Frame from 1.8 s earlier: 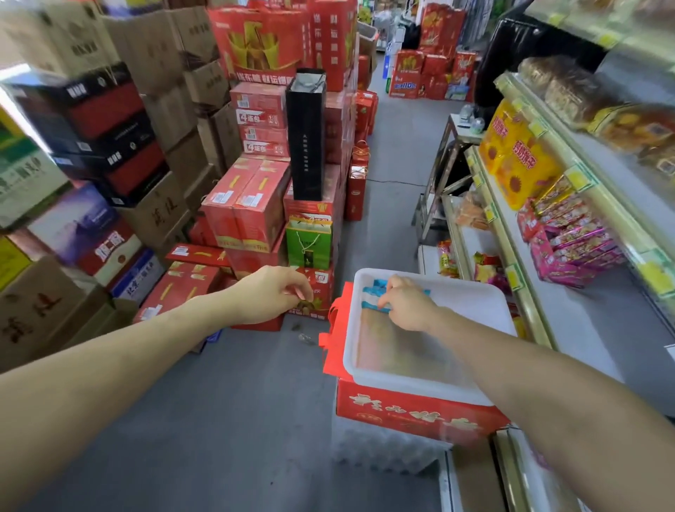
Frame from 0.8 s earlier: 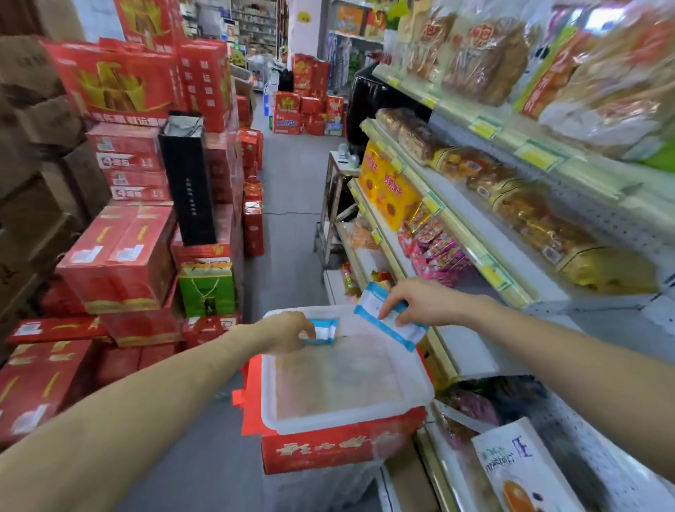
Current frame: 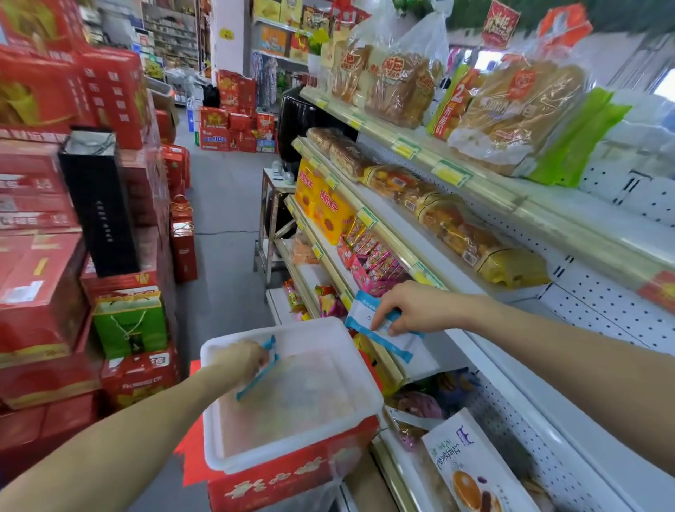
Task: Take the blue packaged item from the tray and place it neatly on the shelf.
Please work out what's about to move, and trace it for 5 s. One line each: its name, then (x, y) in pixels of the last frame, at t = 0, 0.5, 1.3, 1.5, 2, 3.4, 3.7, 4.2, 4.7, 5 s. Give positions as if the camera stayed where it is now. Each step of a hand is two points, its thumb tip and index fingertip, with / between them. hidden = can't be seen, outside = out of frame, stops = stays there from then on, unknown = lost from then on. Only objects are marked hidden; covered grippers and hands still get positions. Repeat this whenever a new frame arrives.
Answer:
blue wet wipes pack: (382, 326) (415, 279) outside outside outside outside stops
blue wet wipes pack: (258, 367) (325, 268) outside outside outside outside stops
left hand: (253, 363)/(258, 365) (317, 262)/(350, 270) outside outside outside outside outside unknown
right hand: (389, 329)/(372, 325) (429, 279)/(404, 284) outside outside outside outside outside unknown

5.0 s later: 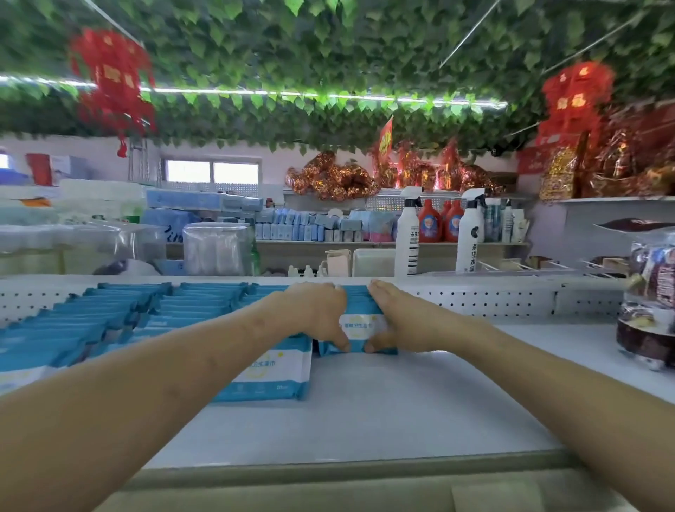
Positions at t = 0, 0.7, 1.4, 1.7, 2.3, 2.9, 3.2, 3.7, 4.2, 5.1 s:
blue wet wipes pack: (140, 377) (140, 377) (140, 377) (140, 377) (140, 377) (140, 377) (140, 377) (140, 377) (142, 376) (177, 339)
row of blue wipes packs: (356, 319) (358, 319) (354, 319) (343, 317) stops
row of blue wipes packs: (264, 359) (264, 359) (264, 359) (264, 359) (261, 334) (266, 325) (269, 321) (223, 324) stops
row of blue wipes packs: (190, 306) (190, 306) (190, 306) (190, 306) (190, 306) (190, 306) (190, 306) (190, 306) (177, 341) (186, 320)
left hand: (350, 351)/(334, 309) (344, 351)/(338, 306) (333, 324)/(324, 286) (241, 342)/(253, 289) (249, 364)/(265, 294) (253, 351)/(269, 287) (247, 351)/(263, 294) (173, 321)/(195, 266) (111, 391)/(163, 306) (151, 329)/(160, 297)
right hand: (364, 348)/(368, 281) (361, 354)/(350, 311) (363, 336)/(362, 291) (293, 341)/(306, 270) (270, 371)/(276, 295) (281, 353)/(282, 285) (294, 347)/(288, 287) (256, 342)/(261, 267) (135, 393)/(174, 304) (181, 359)/(204, 288)

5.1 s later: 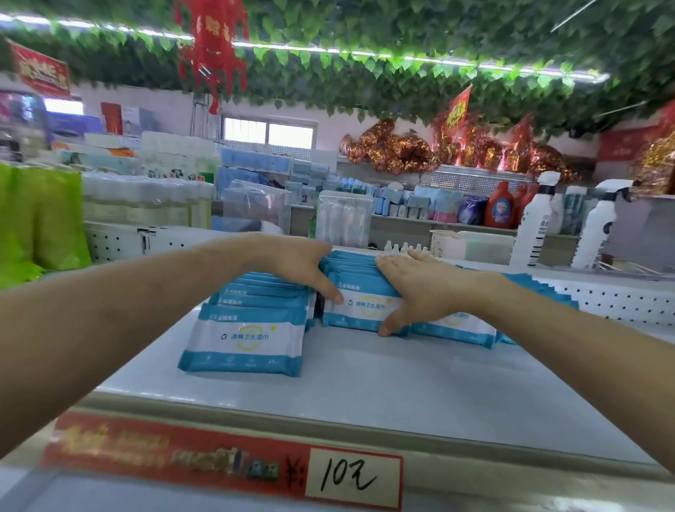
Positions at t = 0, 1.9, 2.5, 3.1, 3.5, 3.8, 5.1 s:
blue wet wipes pack: (246, 340) (246, 340) (251, 348) (278, 310) (277, 306) stops
row of blue wipes packs: (258, 308) (258, 308) (264, 316) (282, 288) stops
left hand: (344, 296)/(332, 264) (281, 229)/(279, 242) (234, 362)/(266, 286) (276, 329)/(274, 271) (256, 325)/(271, 247) (257, 322)/(276, 254) unknown
right hand: (377, 328)/(377, 261) (366, 314)/(371, 257) (257, 350)/(289, 280) (289, 317)/(310, 253) (296, 329)/(309, 257) (308, 323)/(309, 251) (408, 329)/(407, 260)

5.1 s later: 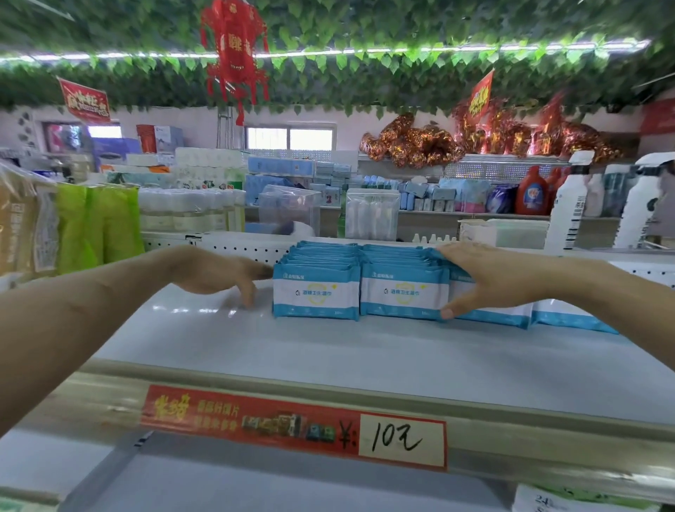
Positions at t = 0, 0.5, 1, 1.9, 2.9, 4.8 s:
right hand: (443, 313)/(437, 248) (450, 302)/(441, 237) (440, 295)/(432, 231) (414, 310)/(414, 262) (324, 286)/(299, 281) (458, 277)/(445, 277)

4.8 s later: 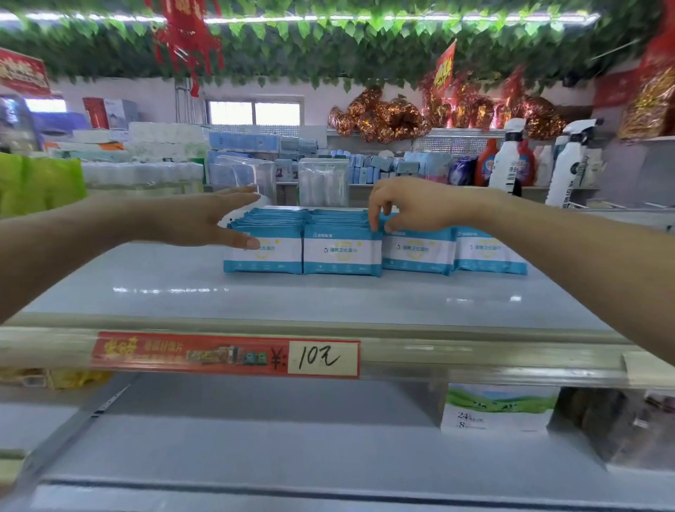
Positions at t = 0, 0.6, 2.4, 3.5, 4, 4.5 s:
blue wet wipes pack: (342, 251) (342, 251) (342, 251) (301, 235) (493, 242) hidden
left hand: (259, 250)/(266, 195) (279, 248)/(286, 198) (253, 258)/(263, 208) (196, 268)/(202, 216) unknown
right hand: (386, 230)/(373, 230) (390, 223)/(378, 222) (412, 233)/(398, 223) (302, 235)/(285, 234) (503, 242)/(486, 238) unknown

